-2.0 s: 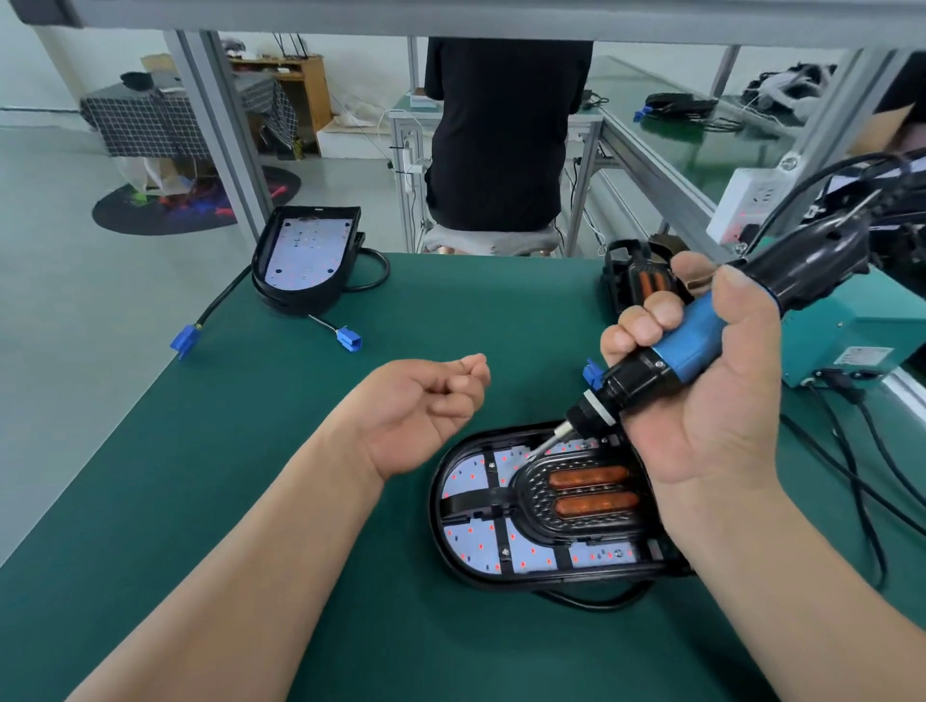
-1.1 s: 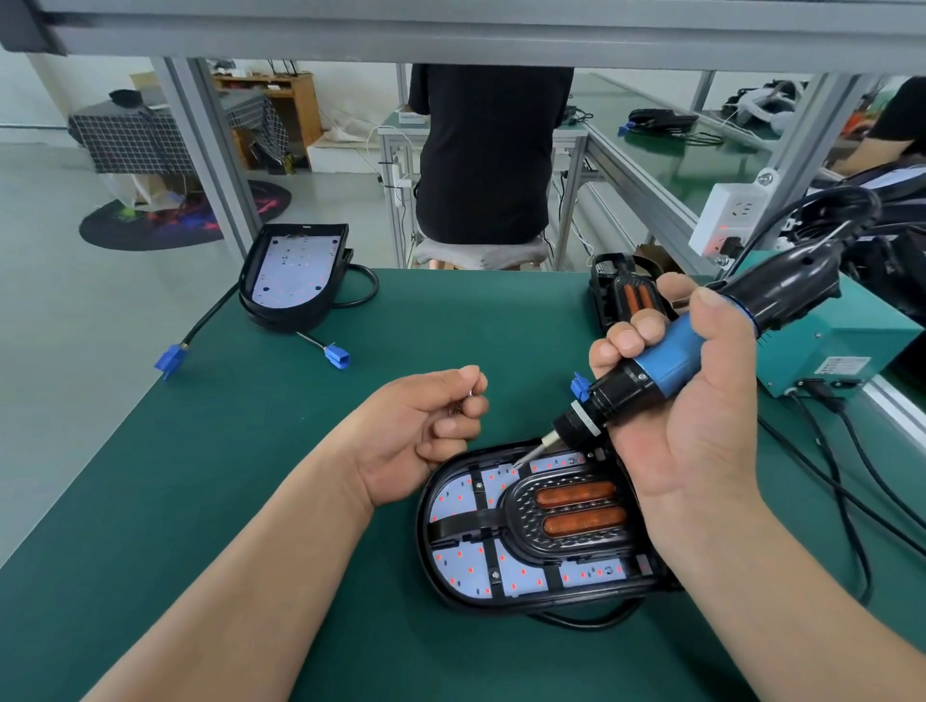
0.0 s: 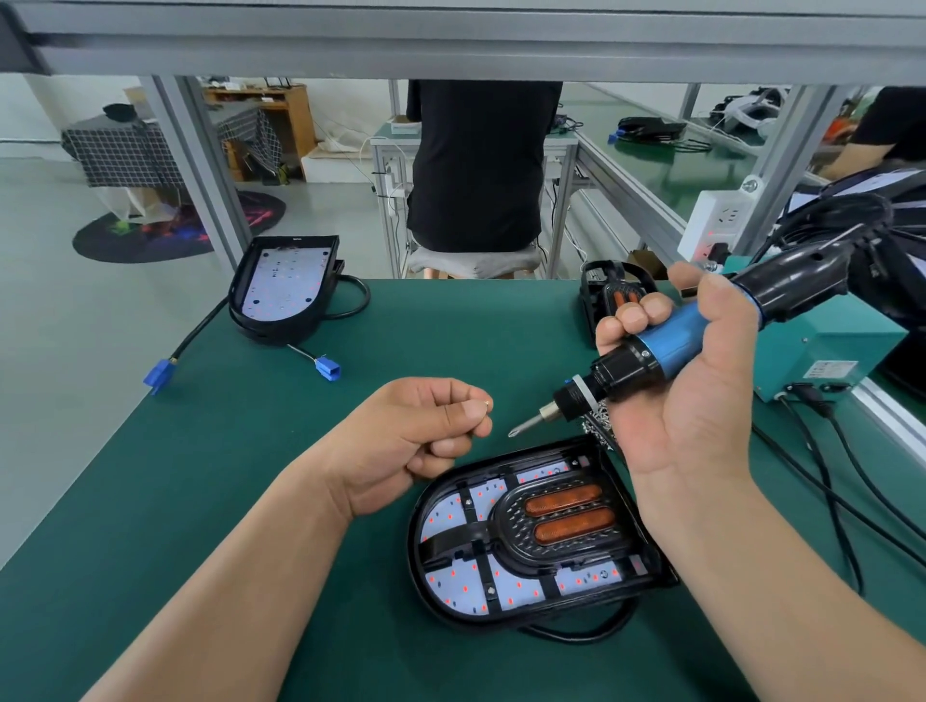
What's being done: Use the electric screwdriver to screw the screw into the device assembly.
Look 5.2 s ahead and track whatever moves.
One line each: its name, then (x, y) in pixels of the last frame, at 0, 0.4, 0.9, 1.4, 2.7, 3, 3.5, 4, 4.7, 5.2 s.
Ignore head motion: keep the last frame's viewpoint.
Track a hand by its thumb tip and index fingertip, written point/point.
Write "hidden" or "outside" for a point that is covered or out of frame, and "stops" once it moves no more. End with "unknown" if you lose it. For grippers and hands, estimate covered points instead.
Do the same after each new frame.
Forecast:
blue and black electric screwdriver: (677, 339) (678, 328) (666, 332) (666, 330) (754, 343) (802, 364) (832, 367) (804, 381) (791, 404) (773, 401)
small silver screw: (489, 405) (502, 423) (506, 426) (506, 424) (569, 460) (607, 509) (653, 534) (643, 552) (652, 558) (652, 565)
left hand: (483, 419)/(486, 417) (494, 431)/(497, 435) (492, 436)/(498, 439) (497, 437)/(499, 435) (519, 456)/(515, 465) (522, 467)/(517, 465) (520, 461)/(518, 464) stops
right hand: (686, 281)/(667, 280) (689, 270)/(671, 274) (678, 273)/(658, 275) (708, 270)/(662, 287) (769, 276)/(731, 294) (806, 301)/(763, 306) (828, 301)/(781, 294) (781, 331)/(733, 316) (759, 365)/(689, 337) (724, 382)/(687, 370)

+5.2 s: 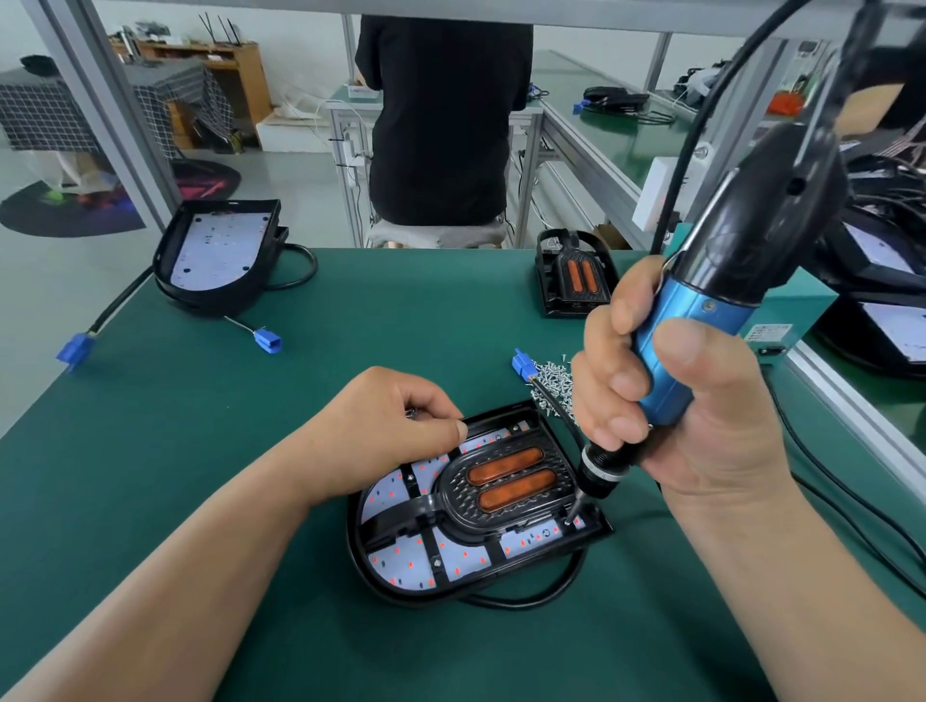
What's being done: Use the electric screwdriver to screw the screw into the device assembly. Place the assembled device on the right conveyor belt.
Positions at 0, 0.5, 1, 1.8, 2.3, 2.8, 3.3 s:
blue and black electric screwdriver: (680, 347) (740, 302) (739, 323) (687, 363) (691, 368) stops
left hand: (459, 428)/(458, 437) (461, 429)/(456, 440) (459, 427)/(453, 440) (457, 428)/(458, 438) (467, 434)/(457, 446) (467, 437)/(450, 450) (475, 415)/(478, 359)
right hand: (640, 332)/(612, 326) (788, 240)/(683, 249) (720, 275)/(711, 303) (644, 372)/(696, 373) (612, 341)/(634, 349) (554, 387)/(545, 386) (532, 376)/(514, 390)

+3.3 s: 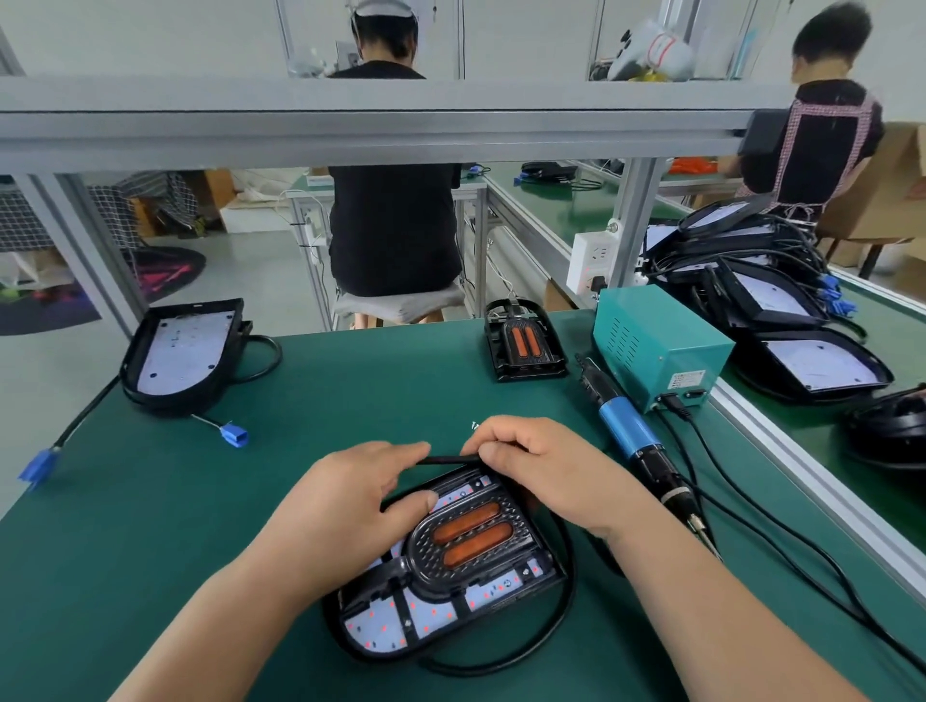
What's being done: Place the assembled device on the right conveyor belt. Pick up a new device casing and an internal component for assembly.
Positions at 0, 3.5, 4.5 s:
black lamp assembly with orange strips: (440, 564) outside outside
left hand: (431, 489)/(431, 435) (371, 416)/(408, 470) (383, 426)/(408, 466)
right hand: (481, 446)/(466, 461) outside outside

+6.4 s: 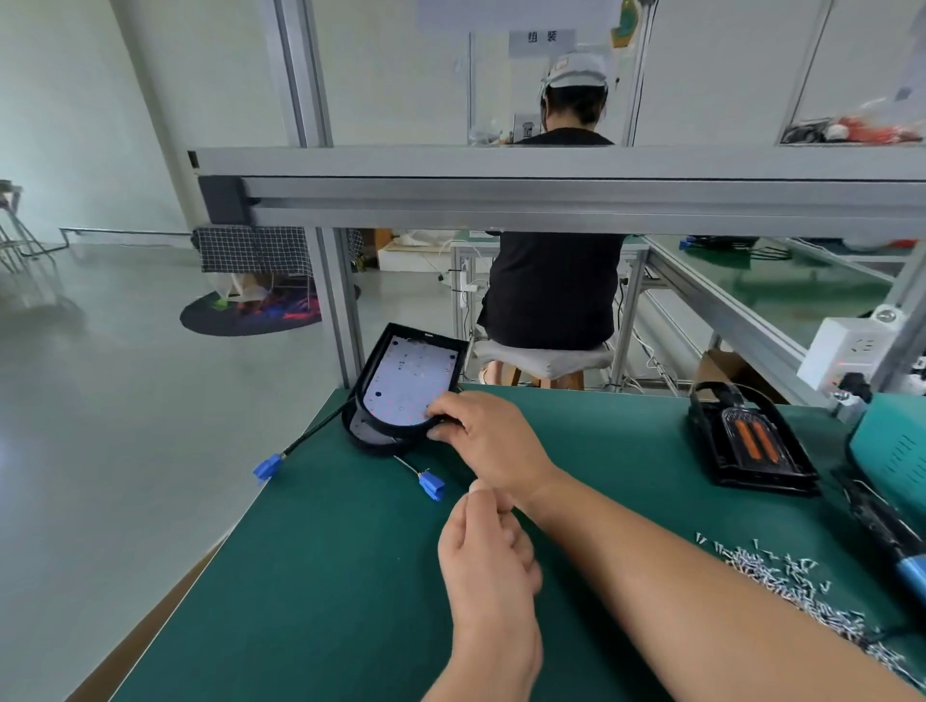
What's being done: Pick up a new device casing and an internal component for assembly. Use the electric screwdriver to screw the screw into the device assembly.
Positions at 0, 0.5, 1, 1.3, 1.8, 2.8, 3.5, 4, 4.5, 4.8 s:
blue and black electric screwdriver: (909, 567) (909, 567) (909, 567) (909, 567) (909, 567) (909, 567) (909, 567) (909, 567) (909, 567) outside
black casing with white LED board: (409, 379) (513, 467) (557, 568) (567, 630) outside outside outside outside outside outside
black insert frame with orange strips: (750, 436) (750, 436) (750, 436) (750, 436) (736, 421) (778, 402) (754, 664) outside outside outside
left hand: (489, 496)/(510, 515) (436, 452)/(483, 470) (531, 532)/(545, 516) (544, 578)/(552, 556) (608, 665)/(620, 656) (650, 672)/(654, 682) (648, 647)/(601, 661) (687, 684)/(638, 698) (667, 697)/(641, 696) (669, 701)/(640, 698)
right hand: (433, 428)/(430, 416) (542, 573)/(542, 551) (655, 648)/(620, 606) (739, 421)/(783, 414) (704, 458)/(759, 464) (778, 433)/(786, 410) outside/(719, 604) outside outside/(780, 612) outside

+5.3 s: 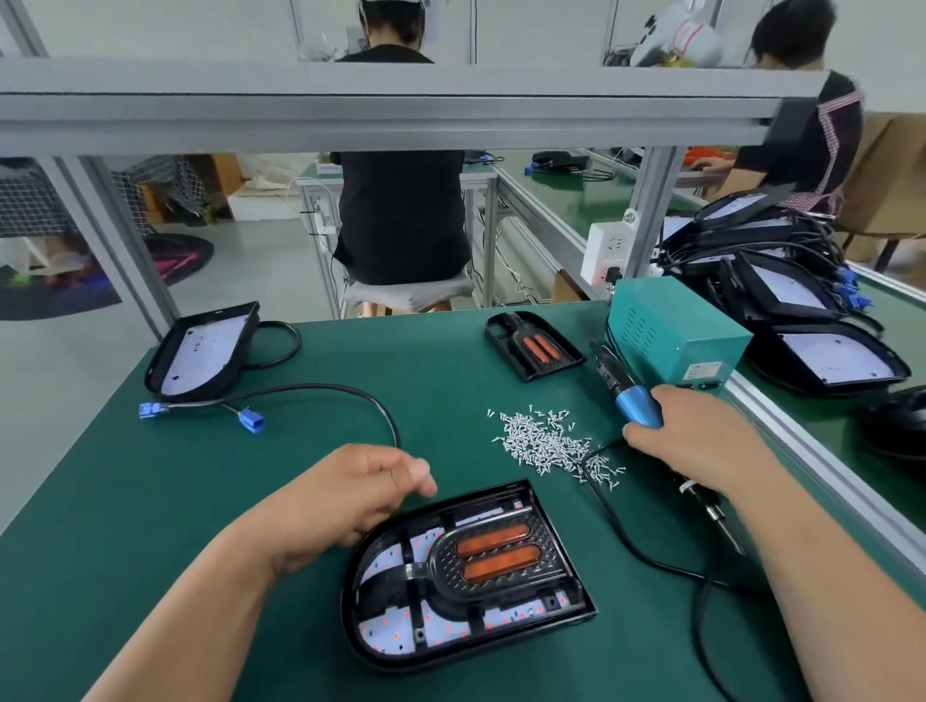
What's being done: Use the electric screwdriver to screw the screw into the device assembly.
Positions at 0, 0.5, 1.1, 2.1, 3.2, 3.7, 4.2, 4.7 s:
blue and black electric screwdriver: (642, 410) (657, 356) (603, 372) (578, 377) (618, 356) (583, 369) (567, 375) (559, 377)
small silver screw: hidden hidden hidden (449, 458) (507, 480) (505, 498) stops
left hand: (428, 467)/(425, 499) (400, 437)/(413, 437) (433, 456)/(446, 451) (443, 466)/(458, 458) (469, 492)/(465, 499) (469, 501)/(460, 508) stops
right hand: (629, 429)/(662, 428) (641, 351)/(631, 368) (597, 325)/(596, 335) (570, 333)/(570, 336) (615, 305)/(596, 316) (564, 321)/(555, 326) (541, 334)/(529, 320) (532, 338)/(530, 330)

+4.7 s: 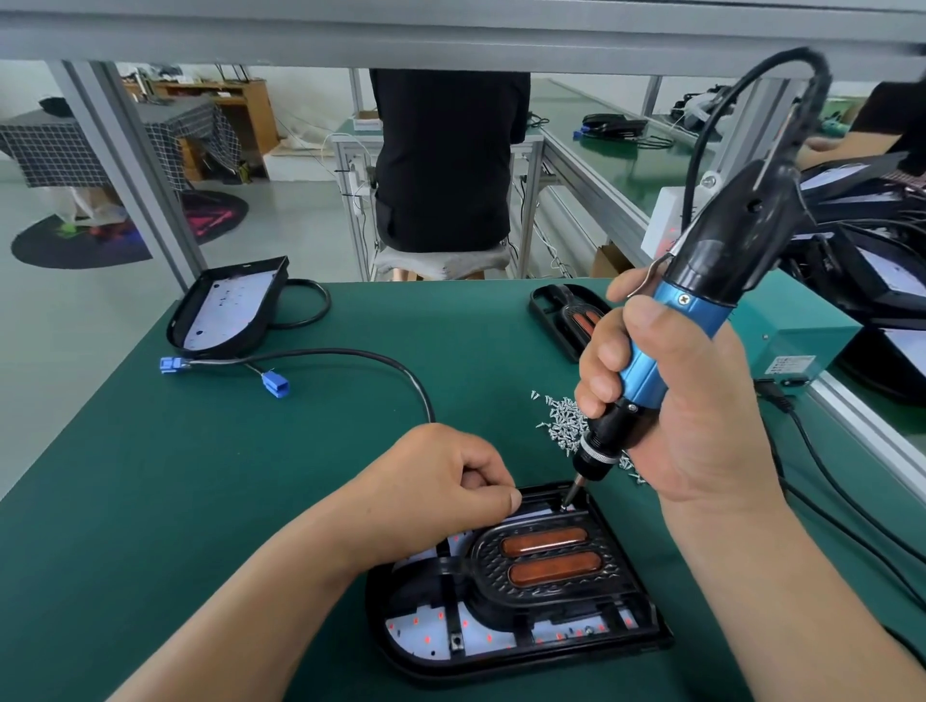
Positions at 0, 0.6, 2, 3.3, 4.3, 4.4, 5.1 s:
blue and black electric screwdriver: (655, 362) (645, 364) (663, 357) (641, 341) (649, 354) (644, 354) (562, 366)
small silver screw: hidden hidden hidden (487, 431) (486, 428) (485, 447) (443, 533)
left hand: (513, 496)/(504, 505) (515, 494)/(505, 503) (469, 426)/(477, 427) (480, 444)/(488, 432) (457, 416)/(467, 440) (451, 446)/(460, 468) (447, 503)/(447, 516)
right hand: (618, 311)/(613, 301) (596, 342)/(584, 314) (660, 305)/(651, 303) (642, 281)/(639, 299) (652, 301)/(637, 318) (635, 304)/(632, 315) (521, 346)/(523, 305)

